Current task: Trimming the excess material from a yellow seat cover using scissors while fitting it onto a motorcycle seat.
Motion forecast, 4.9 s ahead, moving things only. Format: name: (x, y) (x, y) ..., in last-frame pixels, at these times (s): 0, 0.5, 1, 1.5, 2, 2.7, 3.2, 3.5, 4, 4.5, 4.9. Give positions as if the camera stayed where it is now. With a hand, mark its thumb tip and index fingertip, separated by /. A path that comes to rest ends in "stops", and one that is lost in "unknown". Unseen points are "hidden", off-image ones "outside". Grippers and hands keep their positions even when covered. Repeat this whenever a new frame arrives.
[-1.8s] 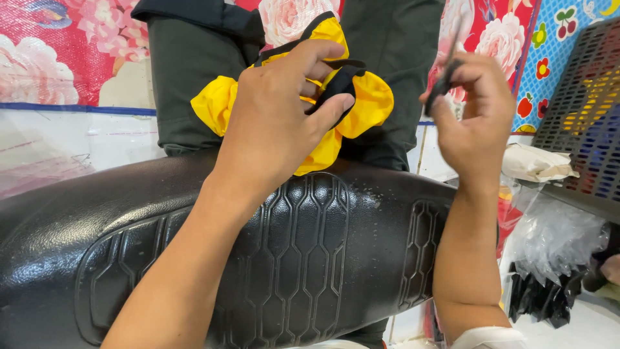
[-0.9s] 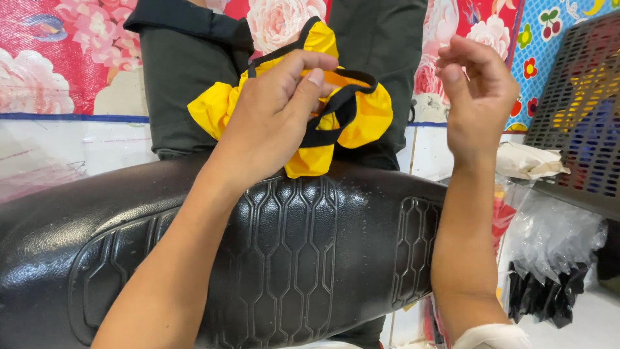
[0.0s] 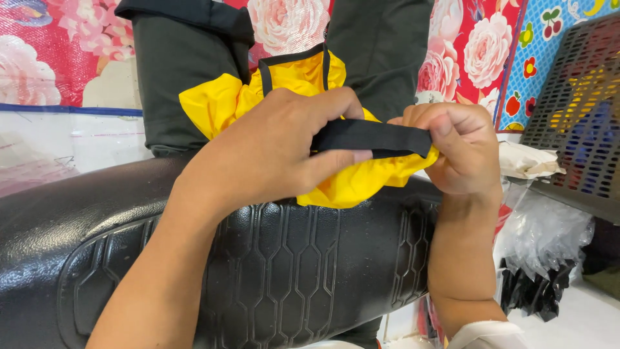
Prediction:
yellow seat cover with black trim: (320, 121) (341, 131) (353, 123) (358, 108) (354, 92) (342, 103) (353, 108) (358, 106) (372, 108) (370, 94) (375, 105)
left hand: (346, 156)/(346, 128) (357, 107)/(331, 96) (352, 147)/(343, 152) (340, 156)/(346, 121) (350, 147)/(356, 120) (335, 136)/(331, 120) (310, 145)/(314, 113) (314, 122)/(311, 112) (311, 124)/(323, 112) (351, 135)/(362, 110) (344, 129)/(362, 104)
right hand: (437, 124)/(416, 144) (440, 115)/(412, 129) (481, 92)/(457, 107) (559, 85)/(527, 96) (465, 80)/(472, 65) (425, 117)/(435, 106) (479, 106)/(481, 103) (484, 107)/(484, 102) (503, 72)/(473, 79) (404, 156)/(378, 121) (406, 142)/(402, 143)

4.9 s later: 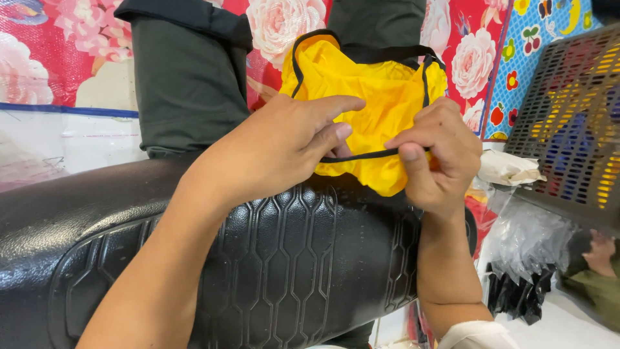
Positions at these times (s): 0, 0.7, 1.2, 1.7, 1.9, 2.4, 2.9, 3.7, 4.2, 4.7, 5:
yellow seat cover with black trim: (368, 109) (372, 104) (373, 110) (392, 117) (393, 115) (385, 106) (370, 99) (390, 119) (392, 100) (367, 93) (359, 92)
left hand: (339, 130)/(355, 108) (360, 143)/(358, 131) (349, 98)/(340, 109) (329, 59)/(322, 69) (316, 46)/(306, 59) (312, 101)/(336, 42) (337, 137)/(353, 91) (341, 106)/(333, 103) (316, 105)/(318, 83) (329, 124)/(339, 96) (341, 129)/(347, 107)
right hand: (398, 144)/(393, 145) (445, 107)/(429, 119) (457, 101)/(439, 113) (559, 104)/(528, 114) (566, 103)/(534, 110) (520, 76)/(500, 85) (372, 127)/(372, 120) (548, 129)/(516, 127) (557, 90)/(527, 89) (463, 91)/(479, 66) (360, 122)/(368, 110)

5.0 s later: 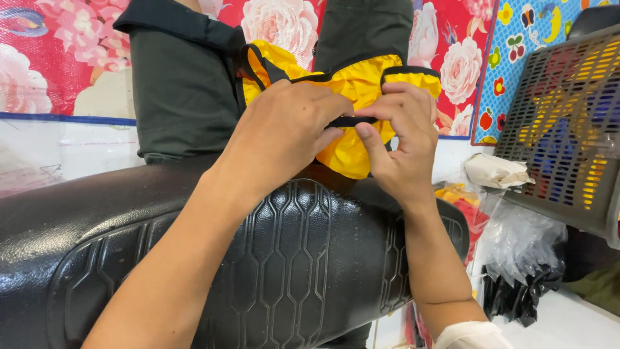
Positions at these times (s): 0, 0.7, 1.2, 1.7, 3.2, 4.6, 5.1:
left hand: (337, 133)/(343, 111) (347, 135)/(345, 116) (357, 137)/(348, 117) (354, 134)/(343, 110) (346, 106)/(331, 121) (351, 104)/(348, 110) (353, 106)/(341, 118)
right hand: (355, 126)/(362, 114) (375, 116)/(381, 113) (388, 114)/(391, 110) (384, 114)/(388, 111) (363, 141)/(376, 139) stops

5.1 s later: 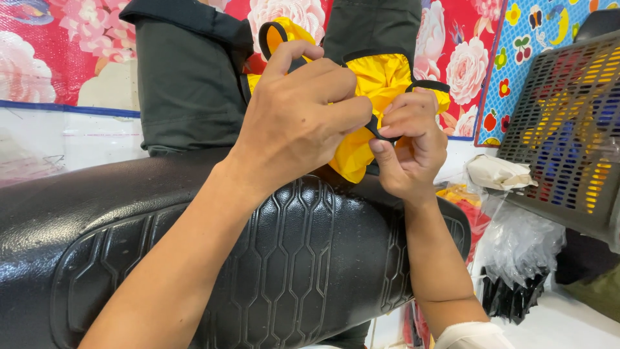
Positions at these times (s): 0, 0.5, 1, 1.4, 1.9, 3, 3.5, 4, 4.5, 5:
yellow seat cover with black trim: (370, 95) (369, 95) (368, 94) (375, 102) (380, 104) (381, 104) (381, 103) (378, 102) stops
small black-handled scissors: hidden hidden hidden hidden hidden (481, 62) (445, 110) (411, 134) (402, 137) (397, 131)
left hand: (360, 103)/(348, 115) (363, 102)/(357, 107) (360, 104)/(359, 111) (359, 110)/(364, 105) (359, 110)/(360, 116) (357, 104)/(349, 116) (361, 109)/(362, 107) (366, 105)/(369, 98) (368, 105)/(370, 100) (355, 100)/(360, 97)
right hand: (371, 137)/(384, 135) (371, 137)/(385, 136) (372, 137)/(387, 135) (489, 86)/(496, 75) (424, 114)/(425, 105) (469, 83)/(481, 76) (429, 141)/(462, 111) (428, 169)/(445, 135) (420, 171)/(435, 136) (415, 157)/(433, 127)

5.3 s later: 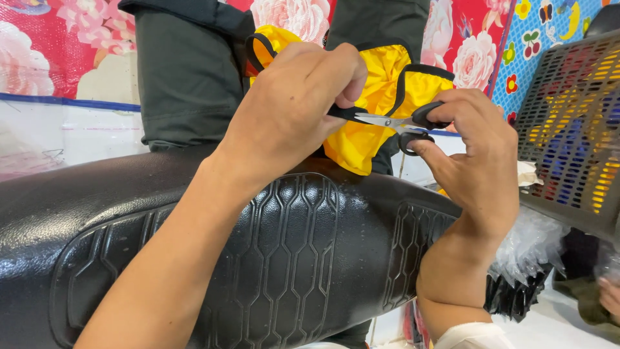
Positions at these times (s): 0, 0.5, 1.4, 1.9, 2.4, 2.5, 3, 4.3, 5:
yellow seat cover with black trim: (370, 97) (365, 98) (363, 94) (356, 93) (357, 96) stops
small black-handled scissors: (395, 124) (391, 117) (382, 103) (388, 114) (378, 114) (377, 114) (375, 115) (369, 113) (446, 89)
left hand: (341, 104)/(344, 91) (334, 116)/(332, 79) (332, 110)/(323, 75) (333, 108)/(324, 73) (328, 112)/(321, 76) (326, 113)/(318, 76) (323, 119)/(311, 76) (321, 116)/(310, 76) (325, 114)/(321, 79)
right hand: (410, 148)/(431, 122) (405, 138)/(428, 117) (396, 130)/(414, 109) (402, 144)/(420, 115) (392, 136)/(411, 114) (390, 134)/(410, 114) (388, 132)/(409, 115) (377, 133)/(393, 114) (411, 103)/(451, 95)

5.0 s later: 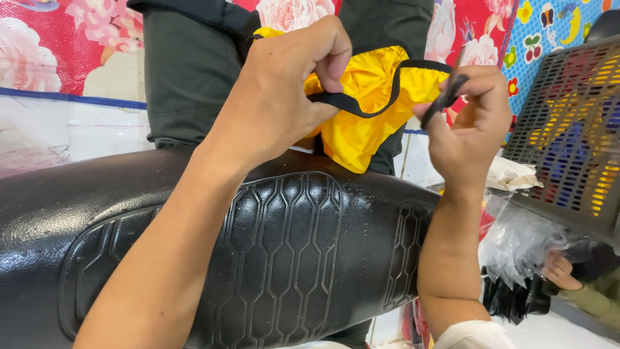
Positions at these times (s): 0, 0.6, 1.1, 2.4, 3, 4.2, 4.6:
yellow seat cover with black trim: (362, 95) (370, 99) (371, 98) (364, 102) stops
small black-handled scissors: (449, 89) (434, 104) hidden hidden hidden hidden hidden
left hand: (331, 111)/(329, 75) (338, 100)/(334, 89) (325, 97)/(327, 71) (336, 120)/(346, 96) (349, 100)/(355, 77) (359, 116)/(339, 124) (364, 122)/(344, 127)
right hand: (414, 103)/(453, 95) (431, 102)/(443, 114) (408, 120)/(405, 112) (381, 116)/(372, 112) (391, 127)/(380, 126) (403, 125)/(384, 123) (391, 128)/(388, 128)

